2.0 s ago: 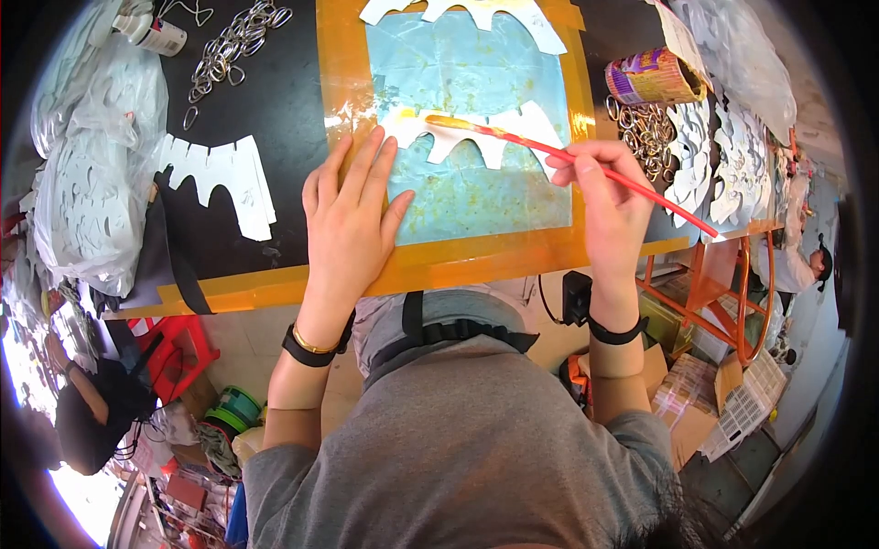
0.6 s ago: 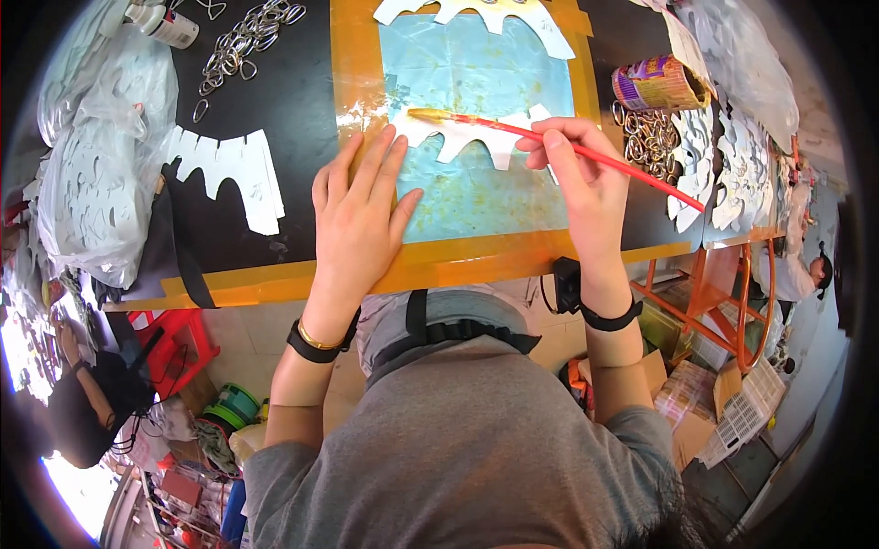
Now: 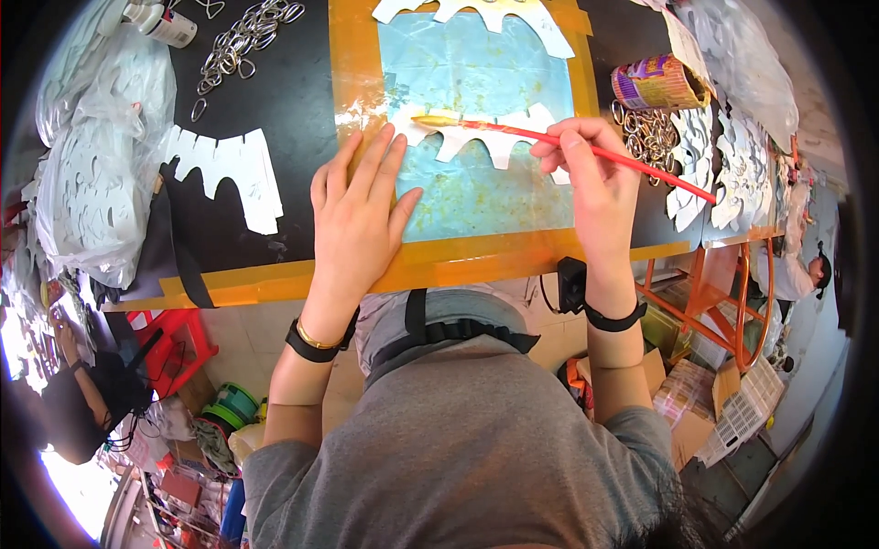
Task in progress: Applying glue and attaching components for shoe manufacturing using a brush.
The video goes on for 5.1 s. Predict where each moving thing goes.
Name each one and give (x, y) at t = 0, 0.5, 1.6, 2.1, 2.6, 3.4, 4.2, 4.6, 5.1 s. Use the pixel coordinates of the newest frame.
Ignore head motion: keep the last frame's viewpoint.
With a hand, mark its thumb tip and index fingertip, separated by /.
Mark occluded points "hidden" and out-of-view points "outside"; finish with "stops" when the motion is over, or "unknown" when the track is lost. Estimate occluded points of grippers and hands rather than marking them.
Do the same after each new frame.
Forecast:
red-handled glue brush: (569, 144) (579, 157) (592, 189) (577, 174) (577, 191) (561, 221) (569, 214) (581, 215) (578, 222)
right hand: (561, 137)/(546, 136) (573, 149)/(563, 143) (568, 177)/(563, 173) (547, 165)/(543, 159) (558, 181)/(553, 176) (551, 217)/(543, 206) (563, 212)/(556, 201) (567, 213)/(561, 201) (568, 218)/(564, 207)

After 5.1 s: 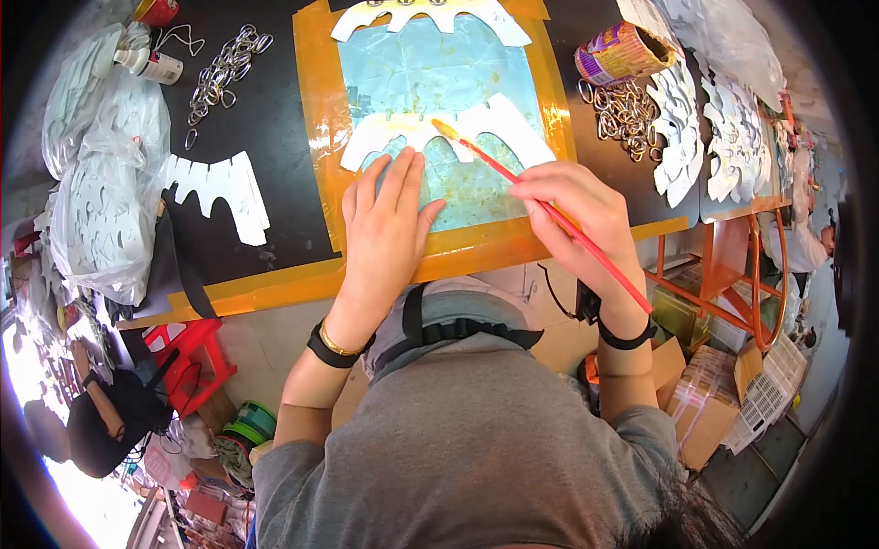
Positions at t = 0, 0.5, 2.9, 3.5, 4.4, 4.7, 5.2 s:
red-handled glue brush: (544, 203) (553, 202) (578, 175) (540, 196) (556, 196) (552, 210) (519, 224)
right hand: (534, 201)/(525, 190) (540, 199)/(534, 189) (561, 169)/(549, 164) (514, 186)/(508, 175) (531, 188)/(526, 177) (535, 204)/(528, 187) (504, 223)/(490, 202)

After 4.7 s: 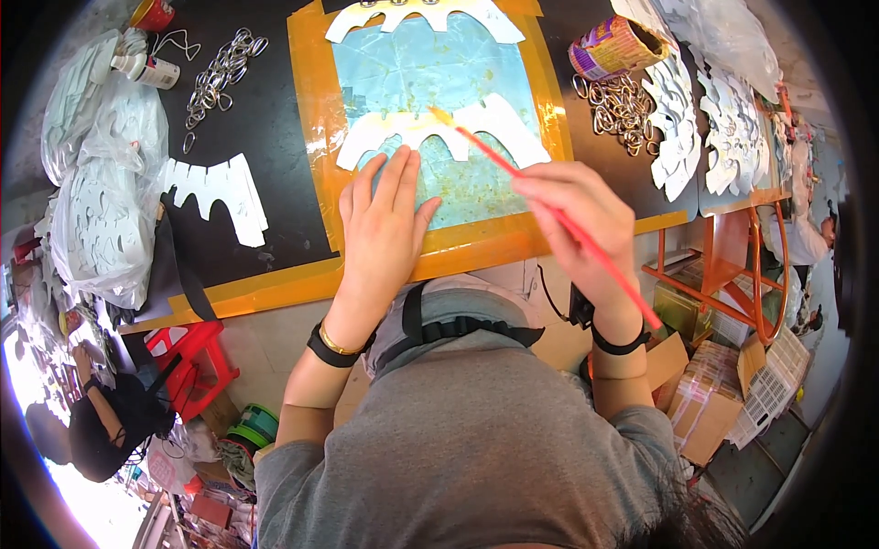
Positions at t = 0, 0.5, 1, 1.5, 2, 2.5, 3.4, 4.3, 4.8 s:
red-handled glue brush: (549, 205) (517, 219) (541, 219) (546, 215) (557, 210) (604, 142) (710, 55) (721, 128) (700, 129)
right hand: (533, 200)/(525, 182) (503, 219)/(487, 198) (525, 208)/(517, 194) (535, 206)/(527, 192) (542, 204)/(535, 189) (657, 159)/(631, 147) (688, 39)/(677, 48) (740, 141)/(730, 124) (716, 150)/(706, 131)

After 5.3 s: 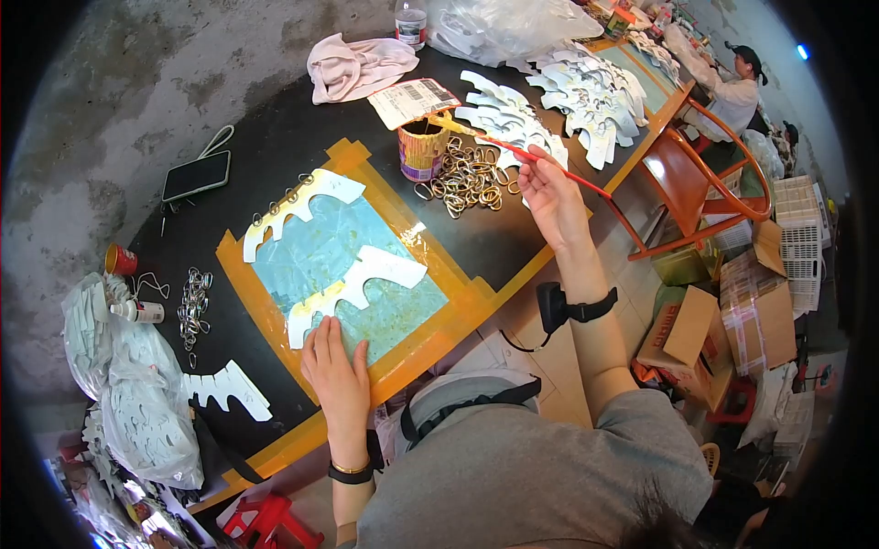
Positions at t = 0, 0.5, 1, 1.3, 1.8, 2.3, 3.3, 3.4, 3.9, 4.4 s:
red-handled glue brush: (522, 152) (518, 150) (520, 186) (531, 190) (538, 140) (521, 148) (518, 146) (524, 145) (534, 166) (447, 259)
right hand: (544, 163)/(529, 148) (538, 169)/(533, 153) (526, 203)/(518, 205) (526, 191)/(518, 182) (562, 143)/(552, 141) (543, 168)/(532, 152) (544, 159)/(527, 146) (547, 166)/(534, 146) (565, 186)/(548, 170) (450, 259)/(445, 254)

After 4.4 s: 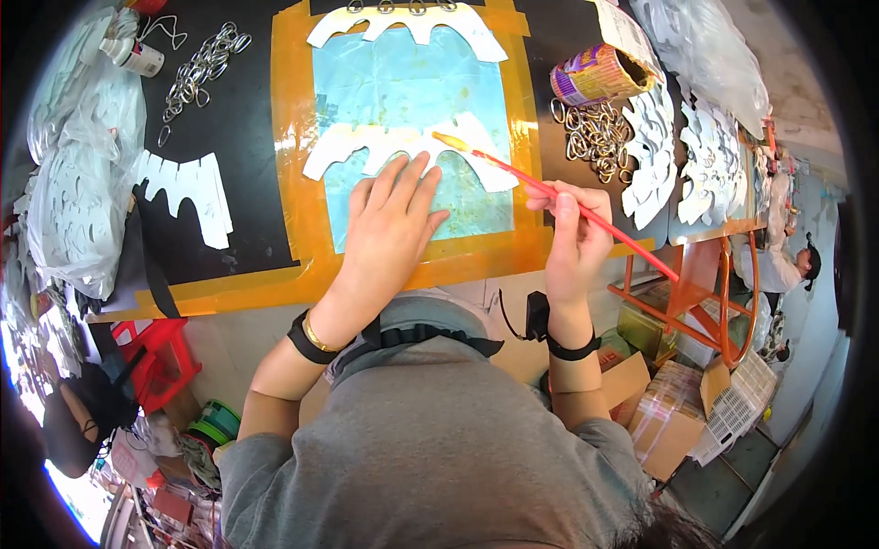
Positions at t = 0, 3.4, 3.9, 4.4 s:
right hand: (562, 198)/(558, 189) (551, 179)/(552, 178) (545, 184)/(544, 181) (530, 186)/(529, 184)

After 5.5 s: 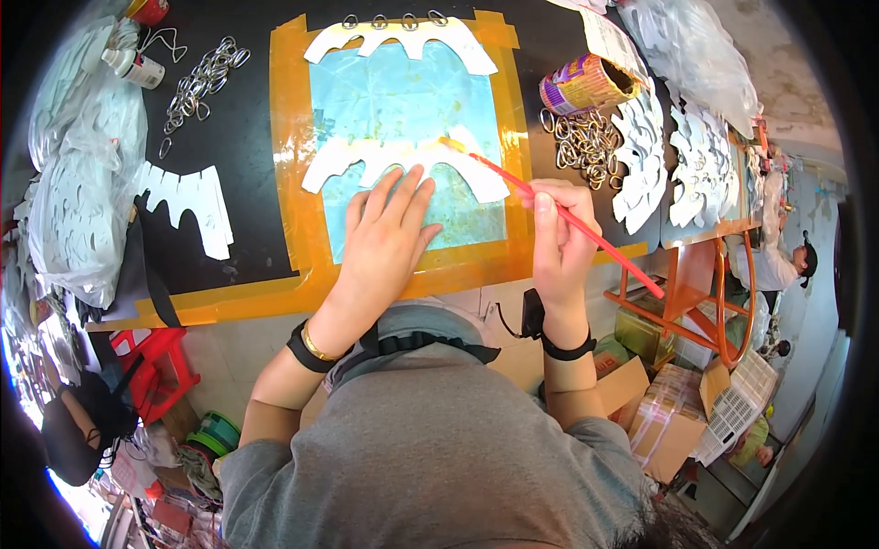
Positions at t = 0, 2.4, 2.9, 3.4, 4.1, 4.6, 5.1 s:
right hand: (531, 198)/(531, 195) (553, 194)/(544, 186) (549, 206)/(546, 192) (548, 209)/(544, 199) (548, 199)/(542, 189) (551, 194)/(548, 183) (556, 200)/(553, 189)

